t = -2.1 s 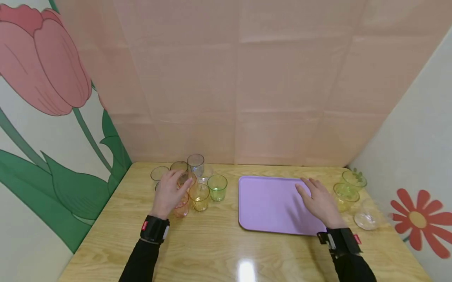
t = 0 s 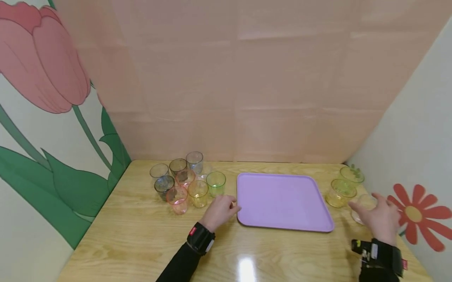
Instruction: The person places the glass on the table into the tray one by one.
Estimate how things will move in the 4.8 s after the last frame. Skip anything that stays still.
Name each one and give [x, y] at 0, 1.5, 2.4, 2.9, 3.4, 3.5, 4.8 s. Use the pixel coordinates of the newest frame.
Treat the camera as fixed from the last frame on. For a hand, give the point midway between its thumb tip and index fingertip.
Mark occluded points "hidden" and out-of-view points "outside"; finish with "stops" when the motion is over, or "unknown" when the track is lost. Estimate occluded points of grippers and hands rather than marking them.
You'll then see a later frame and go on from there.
clear glass: [362, 210] [373, 194] [311, 184] [305, 188] [306, 182] [306, 182] [307, 177]
right hand: [375, 197] [382, 187] [320, 180] [318, 184] [318, 180] [318, 180] [320, 175]

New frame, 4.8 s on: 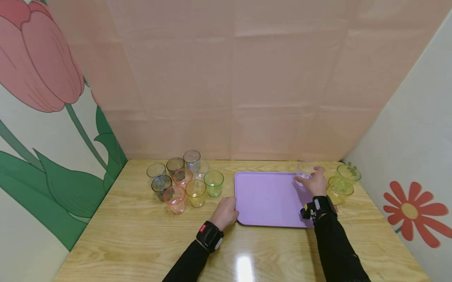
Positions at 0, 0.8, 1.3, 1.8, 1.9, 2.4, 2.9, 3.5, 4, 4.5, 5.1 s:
right hand: [318, 172] [317, 171] [318, 170] [322, 167] [324, 169] [336, 171] [357, 177] [355, 184] [352, 186] [352, 185] [345, 182]

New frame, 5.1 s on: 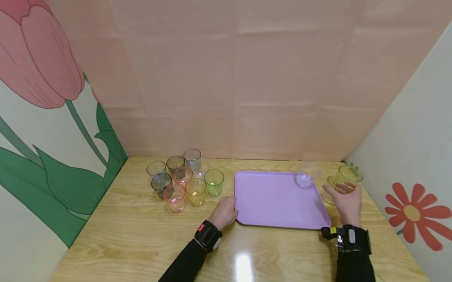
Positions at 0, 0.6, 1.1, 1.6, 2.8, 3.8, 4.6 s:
yellow glass: [336, 190] [328, 189] [326, 190] [319, 192] [315, 191] [315, 192] hidden
right hand: [347, 183] [337, 182] [334, 182] [328, 185] [324, 186] [324, 186] unknown

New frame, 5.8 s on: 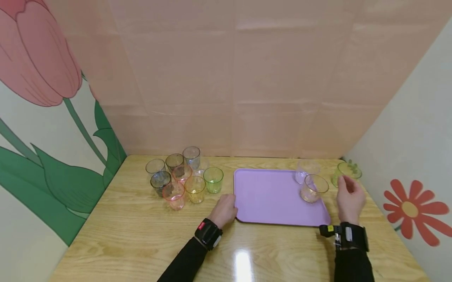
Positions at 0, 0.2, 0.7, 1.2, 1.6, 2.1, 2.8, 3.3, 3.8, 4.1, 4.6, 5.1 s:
green glass: [347, 173] [347, 173] [347, 173] [347, 173] [343, 174] [343, 177] [346, 179] [347, 184] [348, 188] [348, 189] [346, 193] [337, 201]
right hand: [353, 176] [360, 177] [370, 175] [364, 170] [361, 169] [359, 170] [358, 172] [358, 176] [358, 180] [357, 182] [353, 187] [345, 195]

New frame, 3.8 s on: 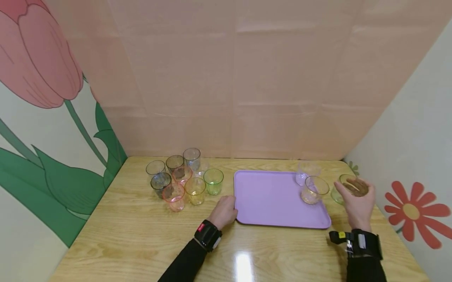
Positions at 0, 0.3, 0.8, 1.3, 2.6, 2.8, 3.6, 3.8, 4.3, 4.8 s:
green glass: [349, 190] [349, 191] [347, 195] [338, 203] [323, 211] stops
right hand: [359, 181] [358, 184] [354, 188] [346, 196] [333, 209] [333, 209] [334, 209] [338, 210] [342, 205] [336, 206]

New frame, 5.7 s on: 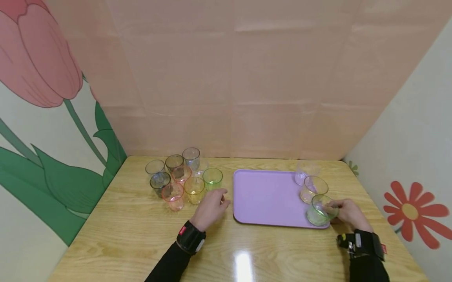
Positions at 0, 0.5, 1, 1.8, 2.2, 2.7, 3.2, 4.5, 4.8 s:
pink glass: [174, 197] [174, 197] [174, 197] [174, 197] [176, 200] [175, 198] [181, 182] [242, 186] [252, 187]
left hand: [240, 197] [220, 189] [192, 186] [188, 192] [188, 196] [188, 193] [194, 183] [256, 185] [266, 185]

